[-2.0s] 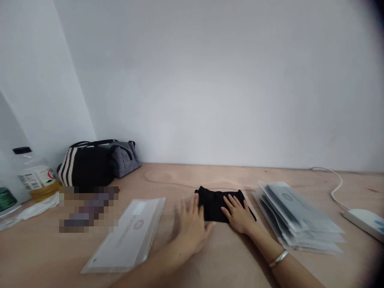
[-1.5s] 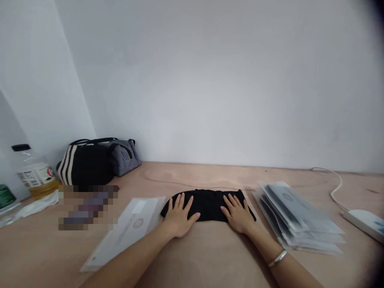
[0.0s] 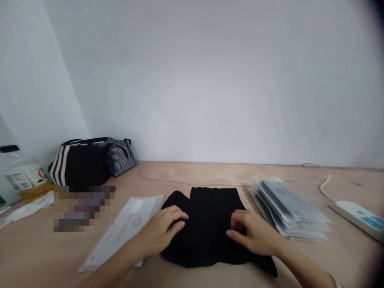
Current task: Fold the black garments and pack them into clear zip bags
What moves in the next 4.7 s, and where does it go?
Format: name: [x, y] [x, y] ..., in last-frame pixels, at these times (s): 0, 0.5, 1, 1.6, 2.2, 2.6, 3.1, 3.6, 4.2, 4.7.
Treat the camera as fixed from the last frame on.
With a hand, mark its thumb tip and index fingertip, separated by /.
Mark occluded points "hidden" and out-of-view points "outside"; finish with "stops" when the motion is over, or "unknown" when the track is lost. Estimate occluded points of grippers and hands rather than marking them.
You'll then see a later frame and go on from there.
clear zip bag: [290, 202] [290, 202] [290, 202] [201, 214] [181, 241] stops
left hand: [183, 224]/[190, 221] [195, 241]/[195, 218] unknown
right hand: [232, 235]/[232, 234] [211, 237]/[208, 214] [266, 192]/[266, 189] [223, 209]/[210, 203] [213, 224]/[216, 206] [209, 205]/[208, 206] [194, 203]/[195, 203] [199, 227]/[202, 231] [202, 260]/[202, 262] [204, 231]/[203, 230]

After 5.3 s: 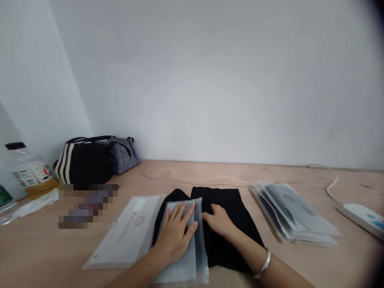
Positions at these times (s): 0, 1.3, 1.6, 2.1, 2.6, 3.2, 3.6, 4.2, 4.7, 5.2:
black garment: [206, 210] [231, 200] [231, 201] [233, 202] [225, 195] [220, 203] [219, 202] [208, 203] stops
clear zip bag: [183, 240] hidden [125, 230] stops
right hand: [203, 214]/[203, 215] [217, 213]/[221, 197] [218, 213]/[221, 197] [242, 202]/[248, 201] [228, 190]/[230, 183] [224, 203]/[225, 194] [224, 207]/[226, 195] [224, 207]/[226, 195] [228, 200]/[229, 194] [238, 190]/[233, 187]

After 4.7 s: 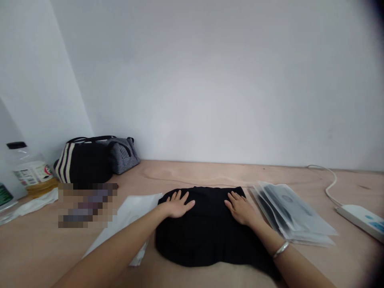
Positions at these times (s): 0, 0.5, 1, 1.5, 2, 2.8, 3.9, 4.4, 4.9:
black garment: [207, 202] [207, 201] [211, 231] [211, 232] [211, 232] [206, 230] [213, 233] stops
clear zip bag: [296, 209] [296, 209] [296, 209] [296, 209] [296, 209] [296, 209] [295, 209] [221, 193] [188, 237]
left hand: [194, 201]/[187, 192] [184, 187]/[183, 184] [171, 246]/[175, 238] [197, 240]/[195, 218] [199, 243]/[194, 217] [197, 238]/[195, 216] unknown
right hand: [226, 200]/[228, 194] [237, 190]/[231, 187] [263, 253]/[252, 246] [247, 236]/[254, 236] [233, 197]/[228, 192] [201, 188]/[201, 186] [271, 197]/[270, 192] [238, 203]/[225, 190] [214, 226]/[214, 208]

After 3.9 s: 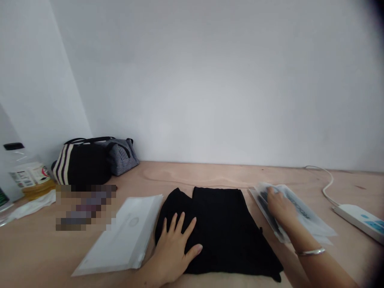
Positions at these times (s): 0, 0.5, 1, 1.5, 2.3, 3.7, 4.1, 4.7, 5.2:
black garment: hidden hidden hidden hidden hidden [201, 227] [228, 208] [232, 204] [233, 203]
clear zip bag: [294, 210] [222, 194] [190, 239] [191, 240] [189, 242] [190, 239] [191, 240] [190, 241] [122, 233]
right hand: [271, 198]/[269, 193] [239, 204]/[226, 191] [215, 228]/[215, 209] [216, 227]/[216, 210] [205, 212]/[208, 218] [198, 221]/[200, 222] [235, 200]/[235, 201] [218, 216]/[218, 201] unknown

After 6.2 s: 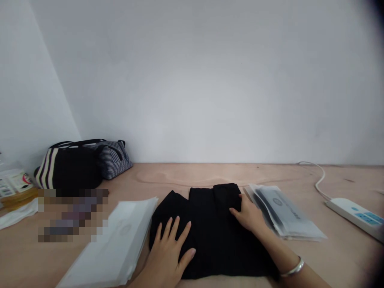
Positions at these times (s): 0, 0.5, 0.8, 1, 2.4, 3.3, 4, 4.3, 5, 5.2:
black garment: [229, 201] [210, 199] [213, 199] [214, 199] [204, 204] [210, 238] [217, 235] stops
clear zip bag: [287, 211] [287, 211] [287, 211] [287, 211] [287, 211] [287, 211] [287, 213] [279, 206] [197, 235] [191, 240]
right hand: [235, 206]/[240, 195] [219, 194]/[216, 190] [225, 205]/[221, 197] [225, 205]/[221, 196] [233, 191]/[226, 189] [225, 240]/[218, 213] [265, 200]/[261, 196] [262, 197]/[256, 187] [217, 223]/[218, 206] [216, 227]/[218, 209]

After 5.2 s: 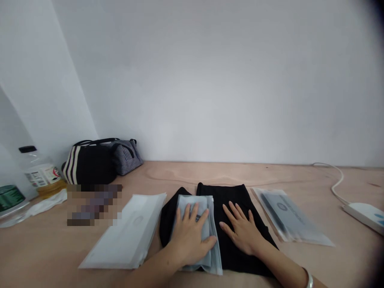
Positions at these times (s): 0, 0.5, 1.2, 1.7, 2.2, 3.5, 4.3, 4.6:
left hand: [215, 238]/[209, 210] [209, 227]/[205, 209] [207, 217]/[204, 200] [204, 214]/[204, 201] [204, 210]/[202, 198] unknown
right hand: [221, 224]/[223, 207] [213, 203]/[213, 208] [208, 204]/[209, 208] [212, 239]/[214, 246] [217, 246]/[220, 259] [209, 221]/[208, 220] [241, 194]/[242, 192] [235, 193]/[236, 186]

